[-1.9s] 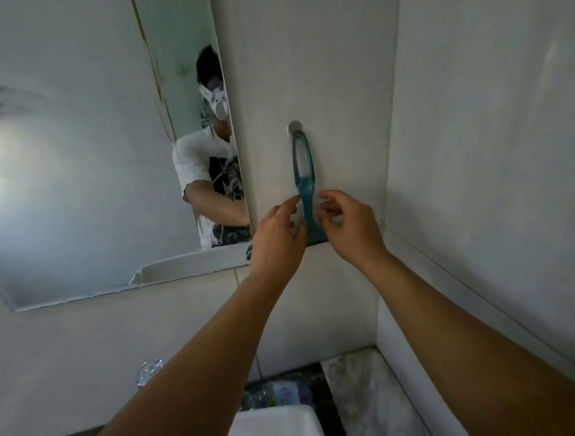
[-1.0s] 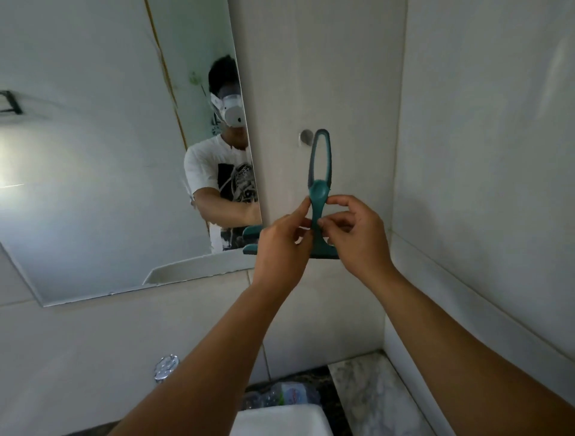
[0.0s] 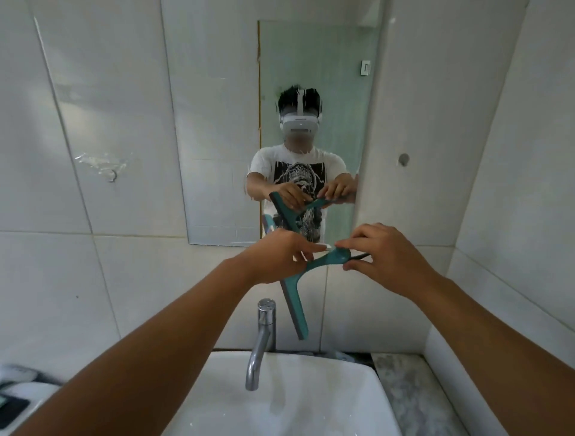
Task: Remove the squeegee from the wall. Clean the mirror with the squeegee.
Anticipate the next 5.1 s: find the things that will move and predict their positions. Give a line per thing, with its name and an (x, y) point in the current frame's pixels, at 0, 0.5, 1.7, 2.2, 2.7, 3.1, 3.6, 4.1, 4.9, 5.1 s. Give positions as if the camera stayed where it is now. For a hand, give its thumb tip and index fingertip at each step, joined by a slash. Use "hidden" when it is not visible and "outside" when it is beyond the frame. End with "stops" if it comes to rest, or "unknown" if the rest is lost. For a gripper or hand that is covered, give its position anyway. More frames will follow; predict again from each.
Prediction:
teal squeegee: (314, 263) (258, 218) (250, 93) (196, 14) outside outside outside outside (325, 65) (312, 73)
left hand: (309, 264)/(323, 249) (262, 239)/(263, 220) (202, 209)/(201, 186) (187, 169)/(171, 137) (190, 175)/(175, 126) (191, 171)/(172, 124) (190, 174)/(173, 124) stops
right hand: (343, 266)/(337, 243) (273, 256)/(287, 228) (254, 132)/(268, 108) (214, 46)/(219, 19) outside outside outside (330, 15)/outside (322, 95)/(338, 72) (300, 97)/(323, 78)

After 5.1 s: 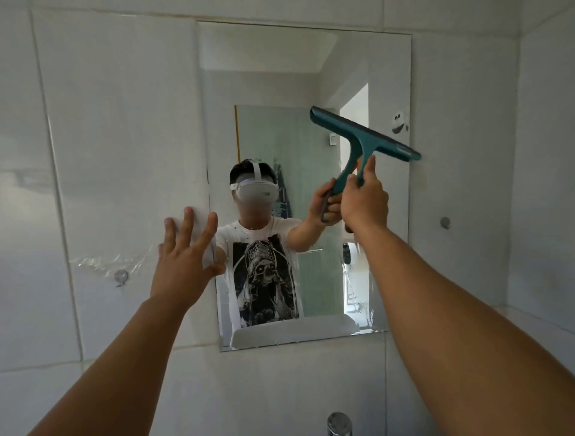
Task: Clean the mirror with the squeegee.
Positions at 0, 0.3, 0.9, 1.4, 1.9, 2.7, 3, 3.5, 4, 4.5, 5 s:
teal squeegee: (367, 150) (326, 165) (244, 193) (256, 204) (263, 212) (297, 220) (360, 223) (387, 270) (327, 306) (263, 314) (248, 340)
left hand: (223, 264)/(211, 212) (222, 264)/(211, 211) (226, 267)/(191, 215) (223, 269)/(190, 215) (225, 257)/(200, 195) (220, 250)/(213, 197) (220, 251)/(214, 198) (218, 252)/(211, 200) (218, 240)/(213, 198) stops
right hand: (355, 173)/(373, 153) (307, 182)/(334, 170) (232, 226)/(251, 194) (264, 236)/(269, 198) (276, 244)/(276, 204) (326, 241)/(307, 209) (385, 247)/(374, 213) (384, 301)/(393, 270) (301, 315)/(327, 301) (238, 338)/(270, 314) (245, 381)/(259, 338)

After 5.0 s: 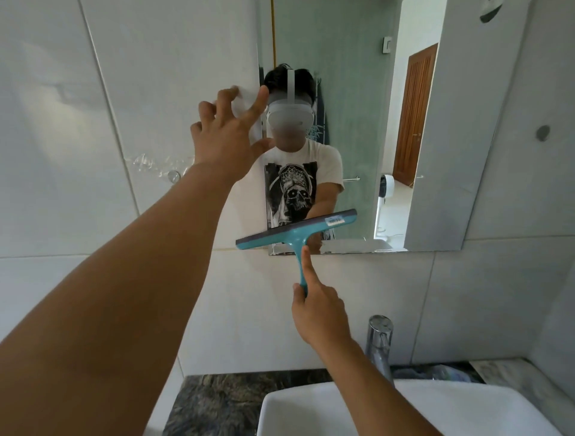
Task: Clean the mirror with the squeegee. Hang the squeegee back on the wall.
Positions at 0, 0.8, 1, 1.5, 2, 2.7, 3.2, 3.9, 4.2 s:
teal squeegee: (298, 245) (317, 250) (327, 251) (392, 258) (424, 263) (442, 293) (473, 300) (421, 399) (369, 433)
left hand: (273, 141)/(263, 90) (277, 220)/(267, 165) (275, 221)/(267, 164) (274, 221)/(267, 166) (275, 221)/(268, 166) (275, 222)/(268, 167) (288, 225)/(285, 172) (422, 409)/(446, 376) (375, 426)/(399, 390)
right hand: (296, 280)/(310, 243) (333, 281)/(332, 243) (349, 275)/(339, 239) (416, 283)/(408, 247) (445, 293)/(438, 255) (454, 325)/(456, 288) (487, 334)/(487, 298) outside/(457, 400) outside/(408, 385)

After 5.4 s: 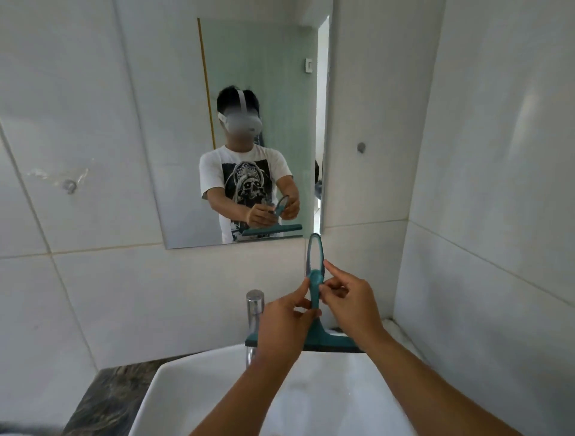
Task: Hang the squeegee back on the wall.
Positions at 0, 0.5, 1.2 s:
teal squeegee: (315, 304) (369, 220) (366, 199)
left hand: (316, 307)/(309, 277) (368, 224)/(365, 193) (364, 207)/(360, 182)
right hand: (318, 286)/(324, 260) (371, 206)/(374, 187) (369, 187)/(372, 170)

